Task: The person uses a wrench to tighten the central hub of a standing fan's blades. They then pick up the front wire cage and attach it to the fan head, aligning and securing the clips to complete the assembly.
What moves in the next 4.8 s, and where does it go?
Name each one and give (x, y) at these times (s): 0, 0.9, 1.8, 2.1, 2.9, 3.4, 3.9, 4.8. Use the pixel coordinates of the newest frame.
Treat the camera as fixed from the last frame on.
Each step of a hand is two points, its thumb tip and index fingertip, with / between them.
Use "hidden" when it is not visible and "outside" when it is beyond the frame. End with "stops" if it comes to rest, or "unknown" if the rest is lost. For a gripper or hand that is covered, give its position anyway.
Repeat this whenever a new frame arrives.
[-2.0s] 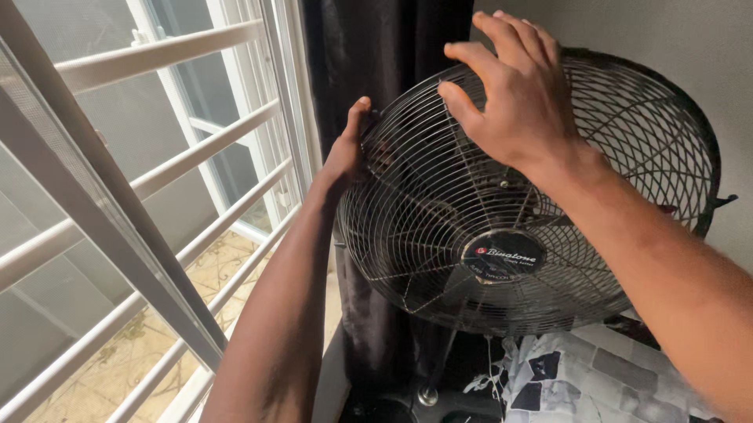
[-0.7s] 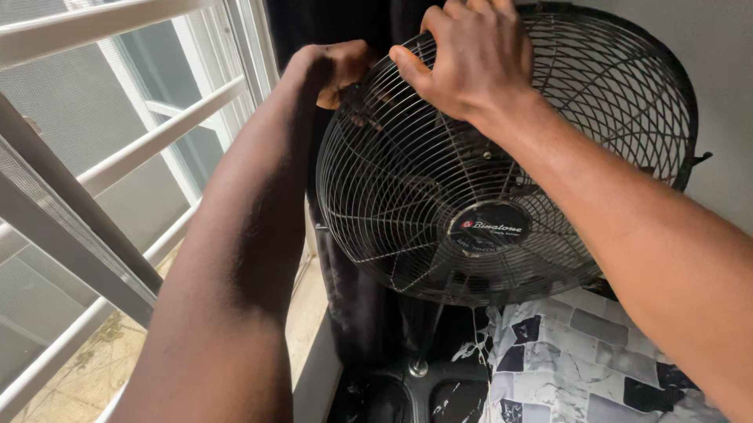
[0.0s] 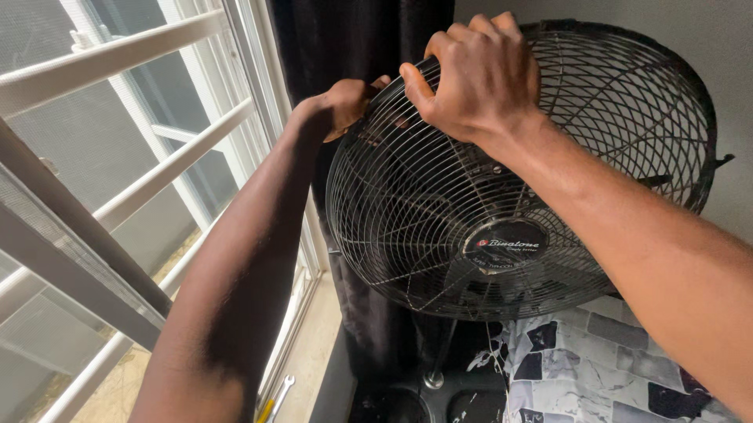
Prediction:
front wire fan cage: (514, 194) (510, 195) (512, 193) (516, 195) (508, 199) (515, 200) (501, 213) (500, 207)
black standing fan: (497, 174) (497, 175) (494, 175) (499, 174) (494, 177) (499, 179) (499, 183) (518, 174)
left hand: (384, 79)/(398, 101) (394, 75)/(400, 85) (349, 75)/(369, 91) (363, 82)/(379, 91) (363, 87)/(379, 88) (363, 190)/(319, 163) (380, 213)/(314, 176) (390, 166)/(330, 136)
right hand: (409, 73)/(441, 60) (416, 69)/(445, 59) (412, 73)/(443, 59) (421, 73)/(446, 55) (422, 68)/(446, 59) (425, 61)/(436, 50) (449, 64)/(469, 38) (726, 149)/(721, 123)

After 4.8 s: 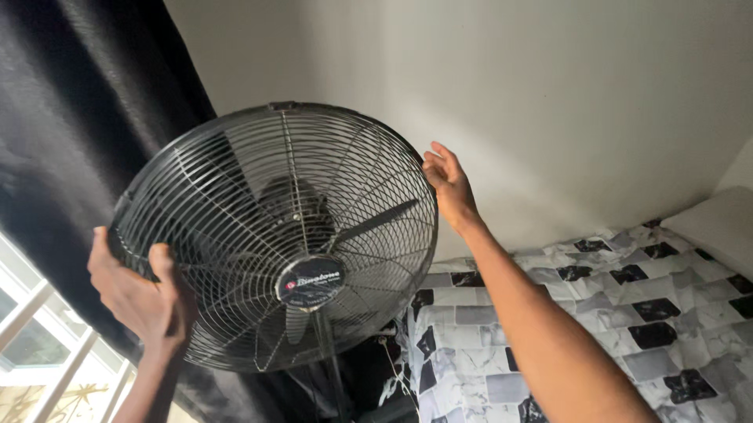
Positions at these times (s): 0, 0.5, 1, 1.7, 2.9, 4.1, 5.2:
front wire fan cage: (288, 247) (287, 238) (282, 235) (286, 222) (297, 218) (325, 227) (334, 222)
black standing fan: (294, 217) (299, 210) (306, 208) (314, 207) (325, 202) (341, 204) (343, 202)
left hand: (161, 244)/(99, 233) (138, 237)/(104, 231) (127, 224)/(106, 216) (445, 242)/(460, 152) (406, 250)/(445, 167) (411, 251)/(451, 170) (406, 248)/(442, 162)
right hand: (428, 162)/(431, 144) (440, 203)/(428, 213) (442, 219)/(440, 234) (447, 217)/(442, 231) (446, 195)/(440, 196) (461, 173)/(423, 195) (475, 179)/(415, 197)

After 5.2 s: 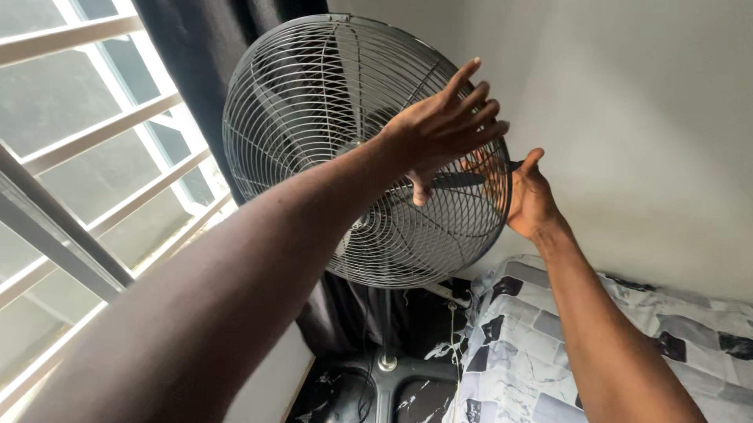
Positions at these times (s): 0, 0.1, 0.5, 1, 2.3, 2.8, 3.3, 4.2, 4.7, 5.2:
front wire fan cage: (359, 159) (362, 159) (360, 161) (361, 157) (339, 184) (344, 178) (344, 175) (338, 174) (336, 179) (339, 185)
black standing fan: (374, 141) (373, 141) (370, 141) (372, 140) (339, 165) (337, 158) (337, 154) (336, 154) (343, 154) (336, 153)
left hand: (425, 210)/(502, 122) (427, 209)/(505, 122) (431, 215)/(512, 130) (428, 210)/(505, 125) (389, 239)/(336, 172) (396, 231)/(346, 170) (392, 233)/(351, 173) (255, 223)/(262, 222) (264, 214)/(274, 218) (256, 217)/(267, 223)
right hand: (541, 155)/(473, 159) (542, 154)/(476, 158) (510, 131)/(470, 141) (519, 147)/(470, 153) (479, 151)/(483, 104) unknown

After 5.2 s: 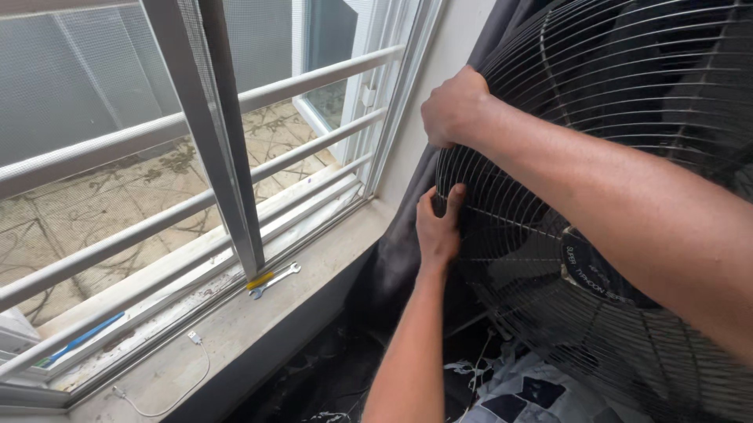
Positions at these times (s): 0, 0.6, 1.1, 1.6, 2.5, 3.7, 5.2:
front wire fan cage: (612, 217) (581, 219) (574, 209) (578, 215) (576, 203) (611, 223) (590, 231)
black standing fan: (647, 176) (577, 188) (571, 177) (580, 177) (580, 170) (606, 186) (590, 197)
left hand: (460, 188)/(435, 187) (453, 183)/(428, 184) (457, 180)/(427, 183) (456, 182)/(427, 183) (451, 183)/(416, 168) (430, 144)/(478, 165) (425, 142)/(448, 145)
right hand: (444, 130)/(446, 123) (438, 135)/(444, 134) (426, 128)/(428, 127) (426, 137)/(427, 137) (399, 180)/(409, 165) (490, 79)/(557, 82) (449, 120)/(467, 125)

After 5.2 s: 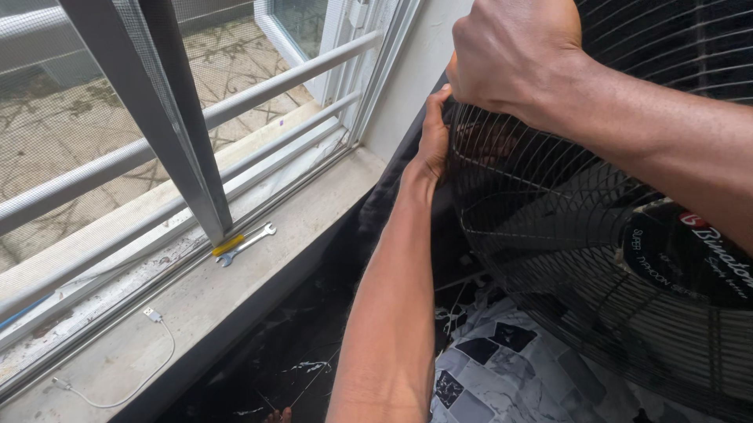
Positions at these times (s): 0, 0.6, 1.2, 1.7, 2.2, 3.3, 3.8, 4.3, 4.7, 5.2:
front wire fan cage: (641, 206) (643, 196) (643, 204) (644, 206) (679, 200) (597, 143) (562, 128) (569, 123) (558, 126) (563, 131)
black standing fan: (647, 165) (651, 160) (652, 163) (661, 166) (749, 173) (654, 139) (605, 130) (611, 126) (604, 130) (602, 140)
left hand: (443, 87)/(465, 92) (455, 113)/(476, 110) (492, 67)/(491, 92) (490, 75)/(495, 87) (459, 93)/(463, 82) (448, 233)/(457, 244) (494, 283)/(518, 270) (500, 284)/(519, 262) (498, 283)/(518, 265) (492, 293)/(510, 269)
right hand: (485, 59)/(508, 66) (479, 58)/(516, 63) (477, 60)/(515, 65) (466, 62)/(512, 66) (475, 61)/(510, 60) (673, 393)/(646, 373) (581, 345)/(576, 343) (586, 349)/(582, 341) (594, 348)/(586, 338) (605, 362)/(595, 345)

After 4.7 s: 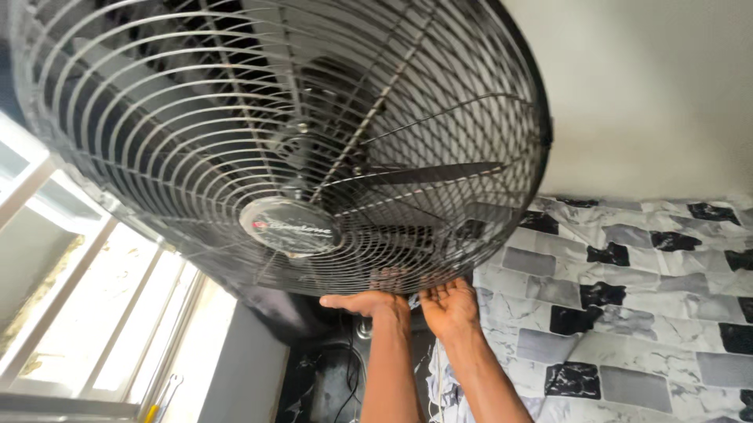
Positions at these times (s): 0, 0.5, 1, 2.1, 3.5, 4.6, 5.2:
front wire fan cage: (288, 159) (291, 161) (290, 172) (394, 170) (306, 159) (317, 185) (392, 261)
black standing fan: (320, 135) (322, 144) (307, 120) (406, 118) (346, 116) (333, 146) (396, 287)
left hand: (325, 301)/(355, 262) (325, 311)/(353, 270) (340, 309)/(347, 318) (461, 249)/(495, 227) (484, 241)/(514, 216) (464, 245)/(518, 154) (451, 236)/(491, 164)
right hand: (456, 273)/(447, 269) (455, 283)/(443, 275) (441, 281)/(438, 274) (461, 270)/(446, 246) (465, 259)/(431, 240) (470, 220)/(428, 208) (475, 207)/(444, 196)

